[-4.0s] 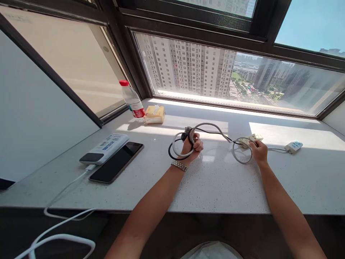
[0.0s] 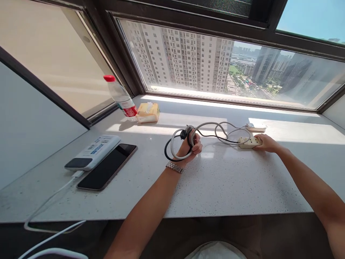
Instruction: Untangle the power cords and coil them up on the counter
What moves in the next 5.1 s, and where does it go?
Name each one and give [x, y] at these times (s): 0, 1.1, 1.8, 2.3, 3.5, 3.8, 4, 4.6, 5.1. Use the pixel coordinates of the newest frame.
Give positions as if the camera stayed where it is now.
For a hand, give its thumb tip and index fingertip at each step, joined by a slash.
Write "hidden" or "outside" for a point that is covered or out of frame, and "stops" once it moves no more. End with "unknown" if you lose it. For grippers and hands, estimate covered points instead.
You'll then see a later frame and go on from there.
long cream power strip: [250, 142] [236, 134] [230, 142] [229, 140] [281, 140] [286, 138] [281, 139] [283, 149] [282, 158]
left hand: [194, 127]/[197, 142] [190, 125]/[193, 139] [187, 123]/[190, 139] [188, 125]/[191, 139] [203, 136]/[199, 146] [202, 135]/[196, 146] [204, 141]/[192, 149] [205, 144]/[196, 146] [210, 143]/[201, 147]
right hand: [253, 148]/[252, 139] [238, 141]/[238, 132] [240, 134]/[237, 136] [243, 140]/[241, 137] [296, 135]/[290, 134] [303, 138]/[291, 140] [301, 137]/[289, 140] [301, 141]/[298, 144] [267, 140]/[268, 134]

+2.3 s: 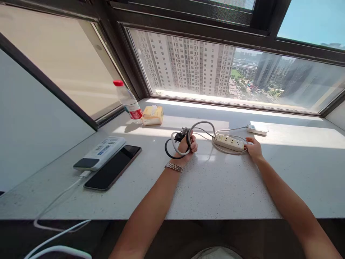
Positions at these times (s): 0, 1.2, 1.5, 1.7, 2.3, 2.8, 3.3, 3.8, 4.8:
black and gray power cords: [181, 142] [188, 144] [186, 144] [187, 144] [188, 147] [187, 149] [185, 148] [166, 139] [203, 153]
long cream power strip: [231, 142] [282, 143] [288, 141] [283, 142] [285, 152] [284, 161] stops
small white power strip: [258, 129] [258, 129] [258, 129] [258, 129] [258, 129] [258, 129] [271, 122] [277, 123] [303, 127]
left hand: [191, 127]/[194, 141] [205, 138]/[201, 148] [204, 137]/[199, 148] [206, 143]/[195, 151] [207, 146]/[199, 148] [212, 145]/[204, 149] [208, 144]/[199, 147] [183, 128]/[176, 136] [217, 160]/[208, 157]
right hand: [245, 142]/[243, 139] [299, 138]/[292, 137] [305, 141]/[293, 143] [303, 140]/[291, 143] [303, 144]/[300, 147] [269, 143]/[269, 137] [271, 119]/[272, 122] unknown

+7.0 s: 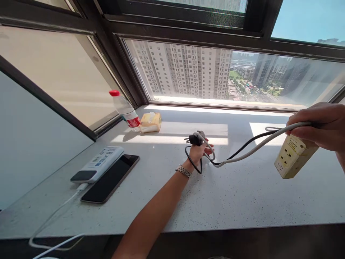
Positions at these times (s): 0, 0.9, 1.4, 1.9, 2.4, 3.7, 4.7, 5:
black and gray power cords: [201, 153] [202, 163] [210, 130] [217, 144] [215, 147] [218, 150] [220, 147] [218, 145]
long cream power strip: [295, 155] [258, 150] [255, 168] [251, 179] [244, 177] stops
left hand: [210, 139]/[208, 141] [228, 162]/[228, 164] [222, 123]/[228, 118] [219, 144]/[219, 145] [215, 148]/[218, 147] [225, 144]/[224, 145] [226, 153]/[228, 144] [214, 141]/[212, 133]
right hand: [292, 132]/[288, 134] [236, 122]/[239, 125] [222, 150]/[221, 145] [222, 157]/[220, 147] [221, 150]/[222, 145] [224, 145]/[223, 147] [226, 141]/[226, 144] [226, 143]/[224, 143]

